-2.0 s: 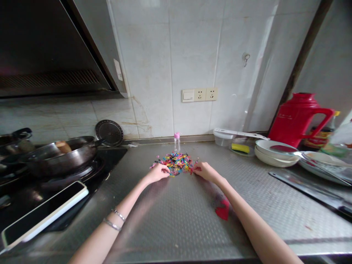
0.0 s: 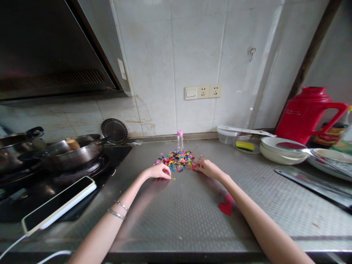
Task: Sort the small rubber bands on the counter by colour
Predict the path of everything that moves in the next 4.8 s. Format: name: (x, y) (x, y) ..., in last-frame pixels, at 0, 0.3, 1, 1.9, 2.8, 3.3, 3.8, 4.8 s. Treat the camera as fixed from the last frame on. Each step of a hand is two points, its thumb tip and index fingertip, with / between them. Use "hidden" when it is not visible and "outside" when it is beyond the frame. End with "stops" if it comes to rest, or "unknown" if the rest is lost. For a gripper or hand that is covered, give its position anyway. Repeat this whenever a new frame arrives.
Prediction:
pink rubber band: (194, 168) (194, 167) (195, 163) (186, 178) stops
red rubber band: hidden hidden hidden (195, 165) (195, 174) (196, 177) stops
blue rubber band: hidden hidden hidden hidden (163, 163) (164, 167) (161, 178) (161, 178)
left hand: (171, 179)/(170, 179) (170, 179)/(170, 179) (170, 179)/(170, 179) (171, 177)/(170, 178) (164, 166)/(164, 166) (165, 168)/(165, 170) (162, 172)/(161, 174) (159, 161)/(159, 164)
right hand: (196, 168)/(195, 168) (196, 167)/(195, 168) (196, 165)/(195, 166) (202, 167)/(196, 167) (200, 173)/(195, 174) (202, 169)/(197, 168) (204, 165)/(200, 164) (202, 159)/(201, 159)

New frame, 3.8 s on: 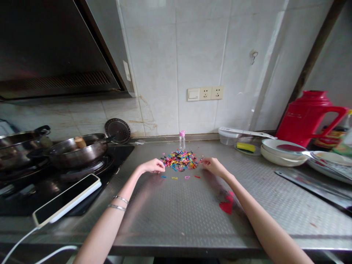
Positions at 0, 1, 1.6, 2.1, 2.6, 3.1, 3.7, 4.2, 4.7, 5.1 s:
black rubber band: hidden (200, 161) (203, 169) (206, 176) stops
pink rubber band: hidden hidden hidden hidden hidden (166, 164) (174, 162) (185, 169) (187, 176) (187, 181)
left hand: (165, 171)/(163, 173) (162, 160)/(161, 164) (162, 160)/(162, 164) (162, 161)/(162, 164) (166, 166)/(164, 167) (166, 166)/(164, 168) (174, 163)/(173, 164) (186, 170)/(184, 170) (186, 176)/(185, 178) (184, 174)/(184, 175)
right hand: (205, 165)/(201, 164) (203, 160)/(202, 159) (203, 168)/(204, 169) (207, 171)/(209, 175) (205, 165)/(208, 169) (205, 165)/(206, 169) (197, 164)/(195, 164) (186, 172)/(183, 167) (196, 165)/(193, 163) (193, 173)/(189, 173)

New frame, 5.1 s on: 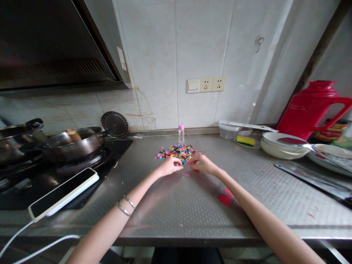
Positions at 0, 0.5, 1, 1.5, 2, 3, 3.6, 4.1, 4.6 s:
pink rubber band: hidden hidden (188, 161) (186, 167) (189, 170) stops
black rubber band: hidden hidden (167, 155) (174, 160) (180, 164) (204, 167) hidden hidden hidden
left hand: (183, 167)/(183, 168) (167, 154)/(166, 156) (168, 156)/(168, 157) (175, 161)/(174, 162) (180, 165)/(181, 165) (203, 166)/(204, 167) (170, 155)/(170, 157) (164, 155)/(164, 157) (163, 156)/(163, 159)
right hand: (192, 166)/(188, 166) (194, 162)/(191, 162) (192, 162)/(188, 163) (191, 167)/(185, 167) (198, 158)/(194, 156) (205, 154)/(200, 153) (202, 159)/(198, 158) (198, 159)/(195, 158) (199, 158)/(197, 158)

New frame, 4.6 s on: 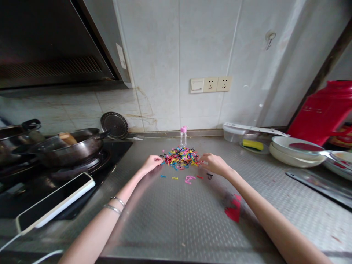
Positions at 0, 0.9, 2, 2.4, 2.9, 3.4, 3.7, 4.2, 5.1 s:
red rubber band: (199, 163) (201, 174) hidden hidden hidden hidden hidden hidden hidden
red rubber band: hidden (171, 161) (183, 161) (200, 174) hidden hidden hidden hidden hidden
left hand: (164, 161)/(163, 163) (172, 162)/(173, 163) (184, 162)/(184, 165) (199, 175)/(199, 176) (192, 164)/(192, 167) (182, 160)/(182, 162) (180, 164)/(180, 164) (186, 167)/(187, 167) (180, 169)/(179, 169)
right hand: (203, 164)/(201, 163) (207, 170)/(203, 173) (207, 165)/(203, 166) (205, 163)/(203, 162) (201, 164)/(202, 164) (206, 163)/(204, 164) (205, 172)/(202, 175) (206, 169)/(202, 171) (205, 166)/(201, 166)

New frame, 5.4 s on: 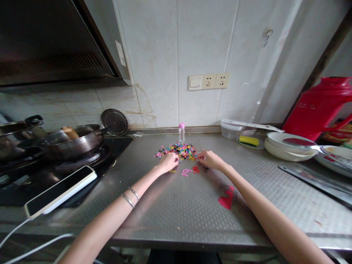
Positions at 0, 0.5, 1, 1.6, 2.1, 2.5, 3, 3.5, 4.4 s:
blue rubber band: hidden (175, 161) (163, 161) (161, 169) (159, 167) (159, 167) (159, 167) hidden hidden
left hand: (177, 162)/(178, 162) (175, 161)/(176, 164) (164, 161)/(164, 162) (162, 171)/(161, 169) (161, 169)/(162, 165) (161, 163)/(163, 162) (160, 161)/(163, 160) (167, 163)/(168, 162) (164, 163)/(165, 164)
right hand: (201, 160)/(197, 160) (201, 160)/(197, 161) (200, 160)/(197, 161) (177, 164)/(174, 164) (178, 162)/(175, 164) (180, 164)/(175, 163) (181, 161)/(174, 158) (192, 162)/(187, 159) (196, 160)/(192, 160)

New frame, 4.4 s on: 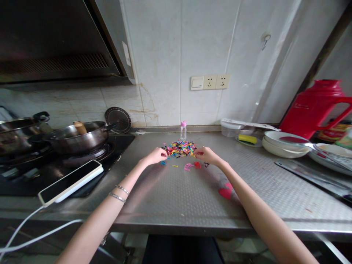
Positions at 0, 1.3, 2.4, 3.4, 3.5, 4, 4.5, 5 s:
right hand: (198, 156)/(194, 156) (181, 156)/(180, 157) (210, 158)/(207, 158) (211, 159)/(208, 159) (211, 159)/(208, 159) (211, 160)/(208, 160) (197, 158)/(191, 156) (187, 155)/(181, 154)

